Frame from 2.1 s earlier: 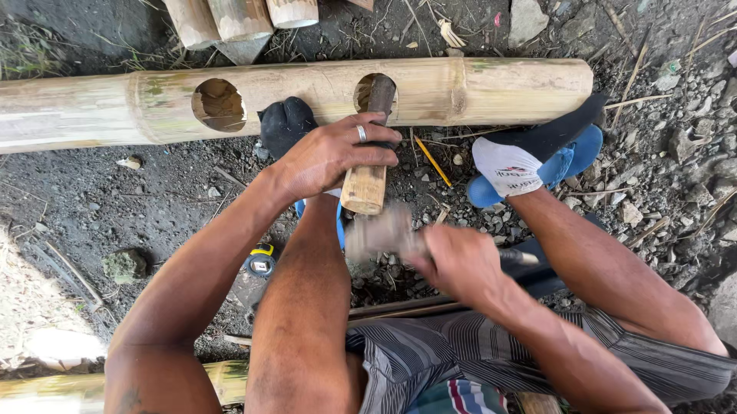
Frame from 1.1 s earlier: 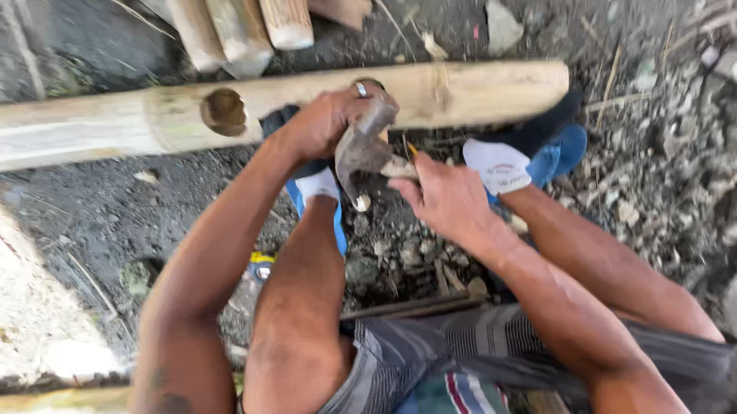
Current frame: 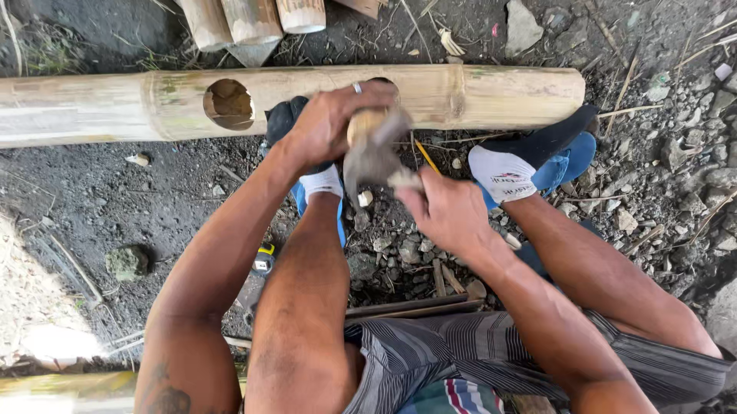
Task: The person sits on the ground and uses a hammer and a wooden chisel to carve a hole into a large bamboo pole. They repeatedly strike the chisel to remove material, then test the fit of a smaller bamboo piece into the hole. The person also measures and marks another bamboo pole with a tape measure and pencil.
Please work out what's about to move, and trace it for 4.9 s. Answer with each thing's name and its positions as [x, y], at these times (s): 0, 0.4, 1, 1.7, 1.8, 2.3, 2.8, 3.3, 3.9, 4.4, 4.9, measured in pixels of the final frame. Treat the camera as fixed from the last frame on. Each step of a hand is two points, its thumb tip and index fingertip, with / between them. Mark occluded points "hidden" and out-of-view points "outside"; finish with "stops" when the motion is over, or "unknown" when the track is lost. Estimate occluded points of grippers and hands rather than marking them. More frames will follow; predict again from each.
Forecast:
claw hammer: [403, 178] [415, 204] [424, 190] [401, 207] [407, 208] [407, 208] [407, 208] [407, 175] outside hidden hidden
wooden-handled chisel: [366, 121] [284, 63] [268, 191] [255, 199] stops
short bamboo tube: [301, 14] [301, 14] [301, 14] [301, 14] [301, 14] outside [301, 32] [322, 123] [412, 168] [443, 141] [442, 120]
left hand: [372, 134]/[387, 104] [289, 70]/[274, 46] [256, 207]/[231, 207] [242, 125]/[216, 105] [279, 56]/[250, 23] [332, 51]/outside outside [347, 131]/outside [529, 155]/[457, 28] [549, 137]/outside [538, 133]/outside
right hand: [398, 200]/[424, 196] [404, 224]/[417, 207] [415, 202]/[425, 180] [391, 177]/[398, 162] [381, 158]/[387, 146] [366, 35]/[346, 49] [379, 187]/[400, 121] [399, 183]/[411, 160] [643, 198]/[694, 165] unknown

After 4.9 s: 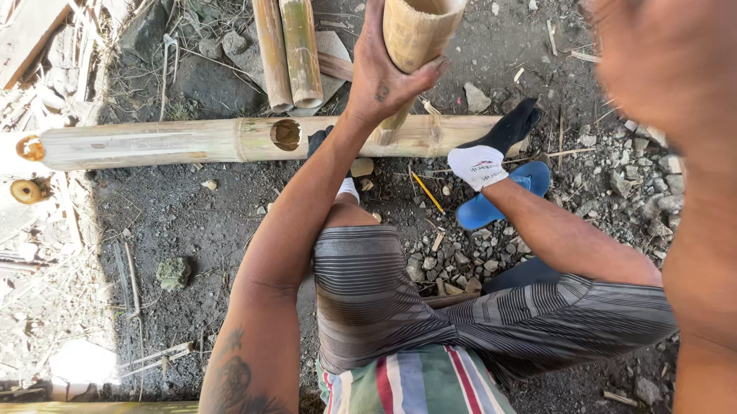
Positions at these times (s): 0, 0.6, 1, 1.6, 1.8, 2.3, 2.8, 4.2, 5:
claw hammer: [615, 47] outside outside [491, 140] [467, 161] [404, 214] stops
wooden-handled chisel: [265, 274] [265, 274] [265, 274] [265, 274] [265, 274] [265, 274] [265, 274] [265, 274] [229, 325]
short bamboo tube: [409, 60] [417, 51] [417, 51] [427, 94] [408, 192] [428, 190] [396, 158] [340, 85] [352, 137]
left hand: [441, 66]/outside [443, 77]/outside [441, 75]/outside [440, 151]/[436, 51] [450, 258]/[475, 229] [449, 230]/[464, 124] [400, 249]/[382, 137] [325, 121]/[326, 69] [247, 292]/[217, 277]
right hand: [551, 25]/outside [578, 13]/outside [541, 37]/outside [463, 150]/[470, 143] [435, 190]/[440, 189] [456, 162]/[453, 160] [541, 125]/[471, 79] [400, 81]/[353, 66] [346, 149]/[365, 128]

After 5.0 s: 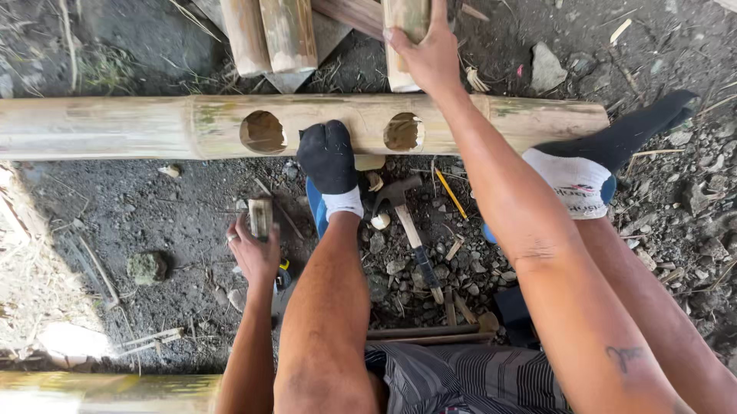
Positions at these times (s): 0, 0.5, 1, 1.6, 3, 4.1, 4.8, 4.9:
claw hammer: [411, 232] [419, 214] [422, 218] [562, 150] [547, 82] [538, 108] [475, 110] [483, 120]
wooden-handled chisel: [261, 224] [274, 203] [367, 65] [450, 83] hidden [400, 100] [407, 120] [398, 128]
short bamboo tube: [405, 34] [368, 50] stops
left hand: [271, 224]/[236, 209] [290, 213]/[260, 201] [386, 86]/[366, 38] [461, 104]/[457, 44] [431, 115]/[428, 104] [433, 108]/[418, 96] [433, 126]/[428, 115] [430, 135]/[425, 133]
right hand: [392, 34]/outside [410, 218]/[421, 217] [418, 229]/[423, 226] [542, 162]/[552, 139] [542, 123]/[559, 80] [522, 130]/[533, 114] [481, 135]/[495, 96] [490, 153]/[510, 123]

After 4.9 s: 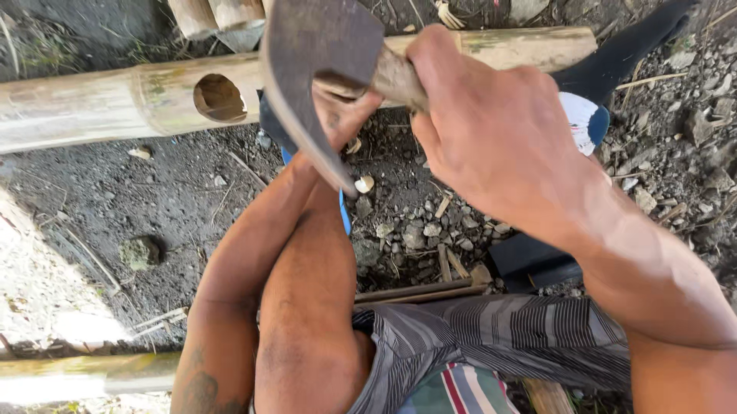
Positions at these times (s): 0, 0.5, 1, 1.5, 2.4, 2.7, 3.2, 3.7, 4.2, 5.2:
claw hammer: [397, 78] [394, 78] [401, 116] [455, 98] [361, 103] [341, 103] [392, 123] [495, 123] [523, 120] [426, 92]
wooden-handled chisel: [343, 90] [338, 93] [335, 85] [331, 76] [335, 59] [338, 57] [343, 52] [350, 47] [366, 51] hidden
left hand: [378, 91]/[372, 91] [375, 98]/[362, 74] [390, 111]/[377, 84] [370, 85]/[351, 65] [356, 88]/[343, 63] [371, 85]/[354, 68] [382, 111]/[370, 73] [390, 48]/[381, 31] [399, 60]/[395, 47] [390, 70]/[381, 70]
right hand: [423, 110]/[435, 73] [417, 120]/[430, 85] [420, 132]/[422, 105] [459, 118]/[466, 98] [370, 103]/[353, 59] [374, 106]/[377, 77] [415, 138]/[421, 111] [484, 129]/[497, 117] [497, 111]/[521, 113] [448, 92]/[451, 69]

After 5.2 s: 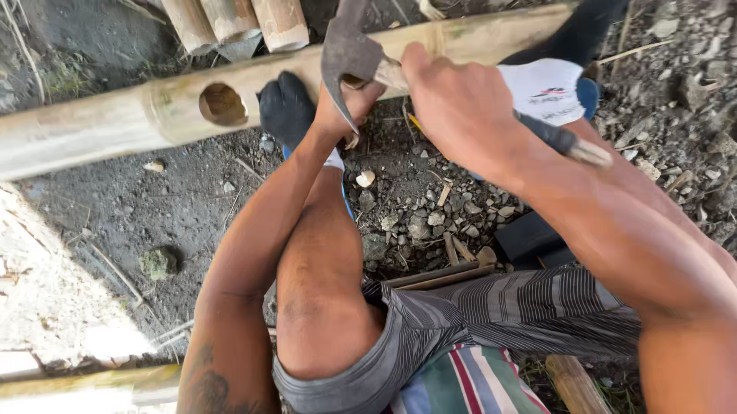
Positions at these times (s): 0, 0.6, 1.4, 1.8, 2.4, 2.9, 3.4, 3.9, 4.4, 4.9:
claw hammer: [401, 77] [392, 105] [402, 44] [366, 68] [401, 73] [425, 176] [412, 204] [410, 194] [410, 194] [408, 176]
wooden-handled chisel: hidden [326, 65] [312, 60] [327, 87] [314, 67] [330, 89] [300, 86] [257, 217] [263, 233] hidden
short bamboo tube: [280, 23] [280, 23] [280, 23] [280, 23] [280, 23] [280, 23] [280, 23] [280, 23] [253, 1] [231, 148]
left hand: [378, 85]/[371, 86] [355, 73]/[335, 50] [358, 67]/[339, 49] [366, 75]/[361, 75] [345, 82]/[332, 68] [352, 84]/[348, 73] [323, 84]/[310, 67] [261, 217]/[253, 196] [281, 233]/[266, 212] [307, 103]/[234, 73]
right hand: [422, 83]/[422, 62] [411, 126]/[417, 103] [412, 64]/[421, 39] [388, 80]/[378, 48] [413, 96]/[426, 72] [430, 193]/[433, 170] [411, 208]/[409, 194] [390, 140]/[389, 124] [269, 33]/outside [378, 158]/[292, 148]

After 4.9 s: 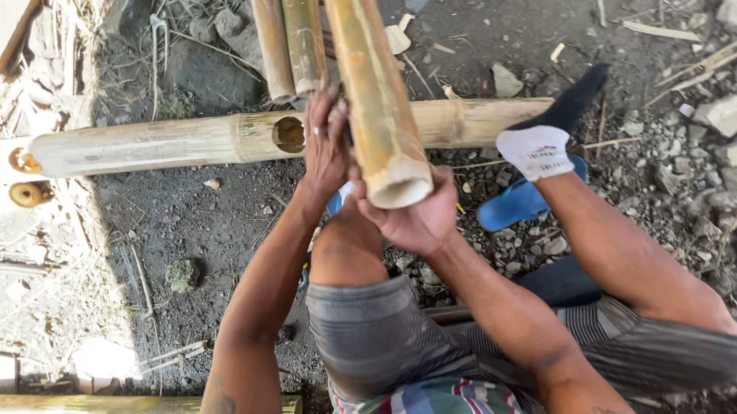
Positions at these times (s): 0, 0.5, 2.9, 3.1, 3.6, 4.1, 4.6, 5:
claw hammer: [428, 238] [427, 220] hidden [575, 45] [583, 24] [565, 15] [451, 231] [451, 231]
short bamboo tube: [374, 92] [367, 67] [433, 51] [434, 60] [433, 53] [435, 51] [464, 147] [451, 154]
left hand: [374, 141]/[342, 102] [373, 113]/[348, 47] [460, 52]/outside [467, 61]/outside [469, 58]/outside [468, 69]/outside [466, 191]/[433, 52] [454, 198]/[425, 41]
right hand: [429, 164]/[369, 151] [425, 230]/[433, 215] unknown

